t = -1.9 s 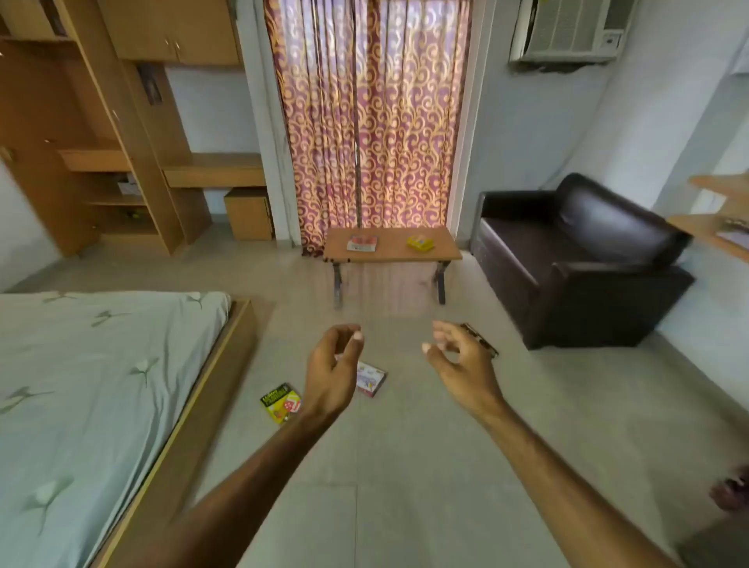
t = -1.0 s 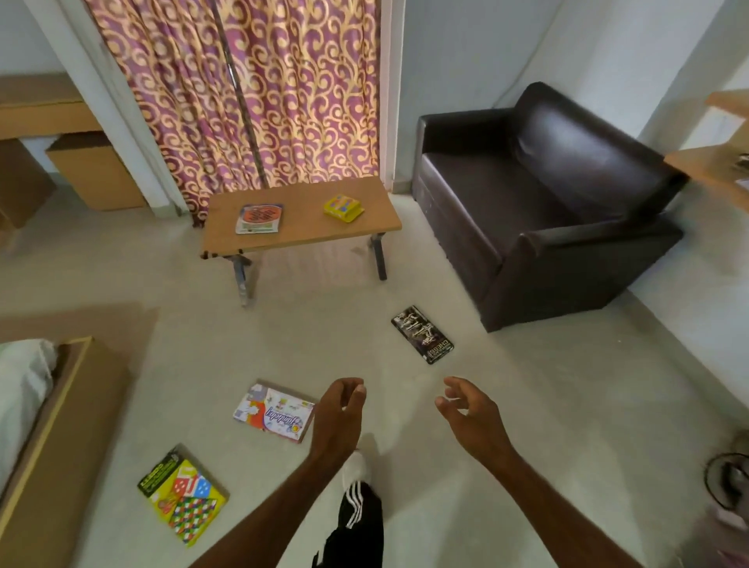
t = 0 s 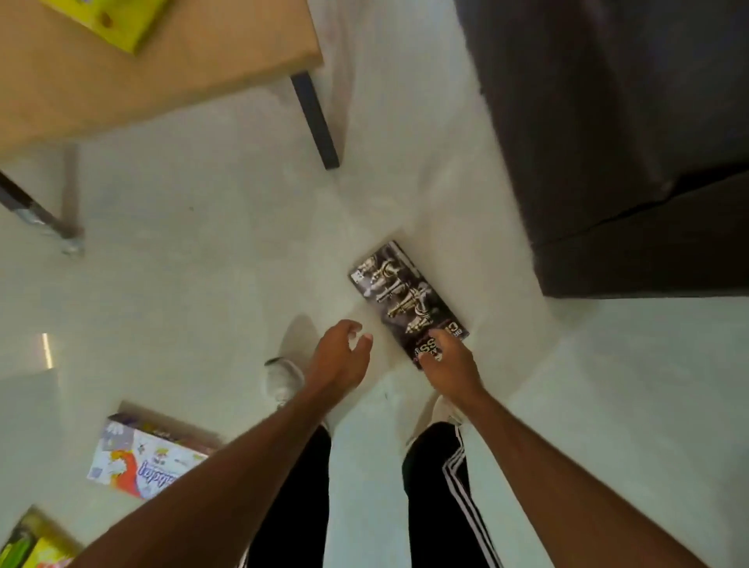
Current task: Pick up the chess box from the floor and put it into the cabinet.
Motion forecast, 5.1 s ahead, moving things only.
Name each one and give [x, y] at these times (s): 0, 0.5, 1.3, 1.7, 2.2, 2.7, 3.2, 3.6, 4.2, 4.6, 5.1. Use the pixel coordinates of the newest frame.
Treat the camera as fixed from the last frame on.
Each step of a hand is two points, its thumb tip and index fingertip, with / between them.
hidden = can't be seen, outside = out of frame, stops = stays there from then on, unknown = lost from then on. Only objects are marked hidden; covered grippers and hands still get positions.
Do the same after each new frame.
black chess box: [408, 305] [410, 294] [390, 331] [387, 310] [365, 313] outside hidden hidden hidden hidden hidden
left hand: [368, 334]/[361, 328] [384, 284]/[369, 261] [373, 328]/[369, 307] [366, 326]/[365, 314] [333, 347]/[337, 325] outside unknown
right hand: [423, 355]/[428, 332] [404, 338]/[414, 318] [403, 346]/[407, 332] [398, 337]/[416, 326] [390, 346]/[393, 317] [54, 452]/[92, 321] unknown

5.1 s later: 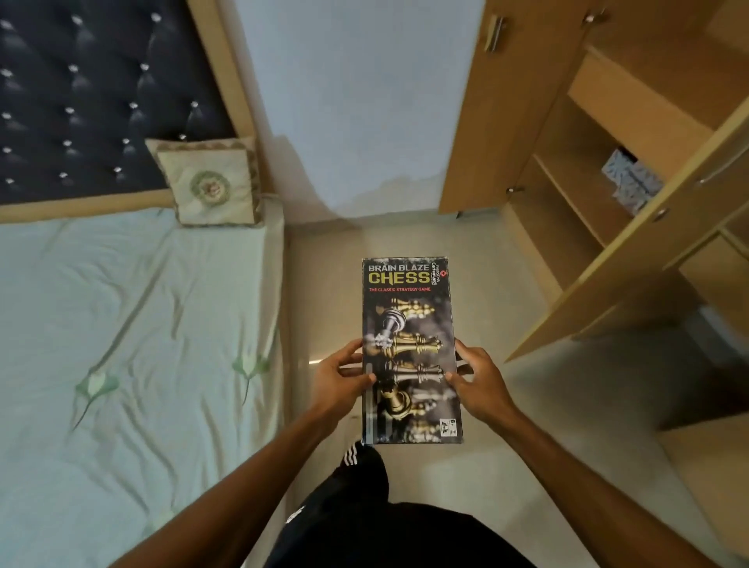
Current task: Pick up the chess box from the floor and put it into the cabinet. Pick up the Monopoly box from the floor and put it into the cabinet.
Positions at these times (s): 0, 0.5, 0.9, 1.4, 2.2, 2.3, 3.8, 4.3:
black chess box: [410, 350] [446, 154] [493, 82] [561, 32] [642, 12] [647, 5] outside hidden
left hand: [375, 377]/[370, 338] [419, 187]/[420, 171] [467, 115]/[470, 104] [537, 63]/[547, 51] [601, 57]/[617, 47] [604, 48]/[616, 38] [515, 74]/[516, 72] [416, 136]/[414, 130]
right hand: [445, 369]/[448, 341] [470, 197]/[480, 176] [509, 130]/[512, 116] [571, 85]/[576, 72] [641, 56]/[637, 49] [638, 53]/[637, 49] [546, 68]/[544, 67] [441, 115]/[433, 115]

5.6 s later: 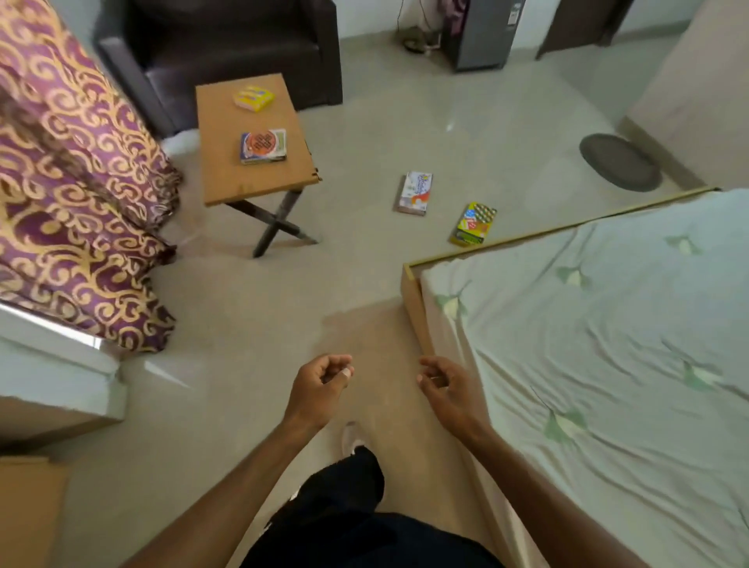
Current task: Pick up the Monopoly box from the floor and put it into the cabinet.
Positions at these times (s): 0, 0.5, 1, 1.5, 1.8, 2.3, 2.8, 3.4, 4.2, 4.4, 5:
white and purple Tambola box: [414, 192] [414, 192] [414, 192] [414, 192] [416, 189] [417, 191] [445, 124] [434, 111] [335, 241] [333, 302] outside
left hand: [348, 373]/[353, 363] [351, 176]/[354, 171] [375, 91]/[379, 89] [399, 117]/[402, 119] [408, 175]/[408, 175] [413, 179]/[413, 177] [434, 94]/[435, 99] [419, 75]/[441, 78] [345, 200]/[365, 220] [348, 260]/[367, 288] outside
right hand: [419, 375]/[419, 361] [401, 179]/[400, 174] [410, 93]/[409, 90] [423, 122]/[422, 121] [421, 179]/[421, 179] [424, 182]/[426, 177] [449, 113]/[457, 105] [422, 93]/[442, 93] [313, 225]/[319, 241] [310, 287]/[311, 311] outside

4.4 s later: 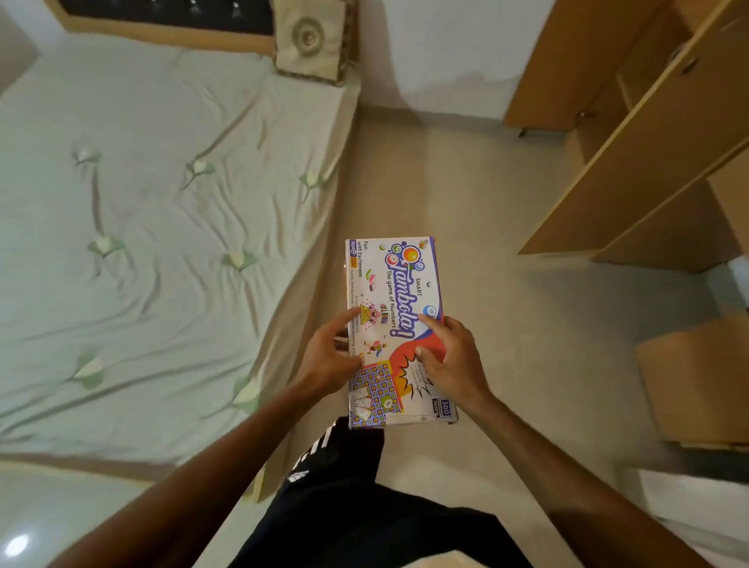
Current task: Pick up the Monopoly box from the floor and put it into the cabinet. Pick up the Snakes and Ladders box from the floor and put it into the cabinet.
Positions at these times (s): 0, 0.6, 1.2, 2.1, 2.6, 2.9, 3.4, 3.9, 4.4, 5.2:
white and purple Tambola box: [398, 330] [467, 142] [540, 20] outside outside outside outside outside outside hidden
left hand: [365, 361]/[360, 310] [444, 140]/[444, 114] [518, 20]/[522, 4] outside outside outside outside outside outside outside
right hand: [418, 346]/[425, 313] [476, 153]/[488, 136] [546, 37]/[555, 24] outside outside outside outside outside outside outside

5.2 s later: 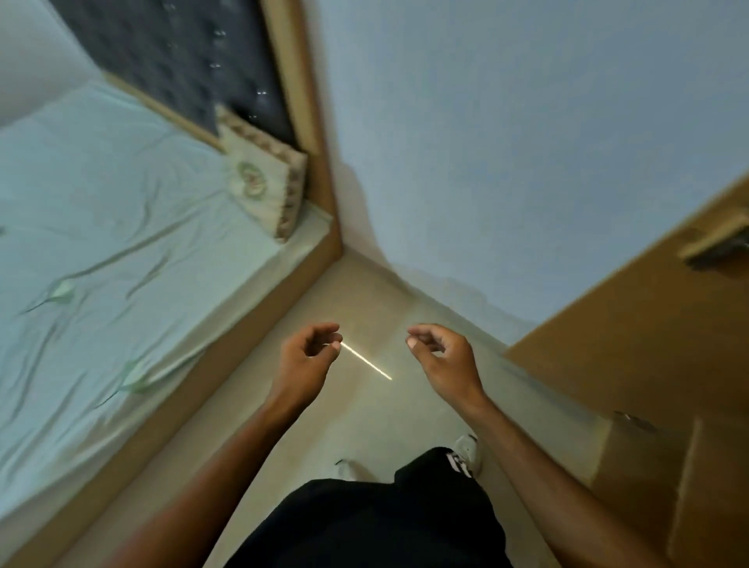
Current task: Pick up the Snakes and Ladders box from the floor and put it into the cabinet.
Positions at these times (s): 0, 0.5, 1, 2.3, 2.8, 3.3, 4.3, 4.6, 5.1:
left hand: [336, 346]/[339, 328] [25, 404]/[14, 389] outside unknown
right hand: [411, 341]/[407, 333] [74, 350]/[67, 349] outside unknown

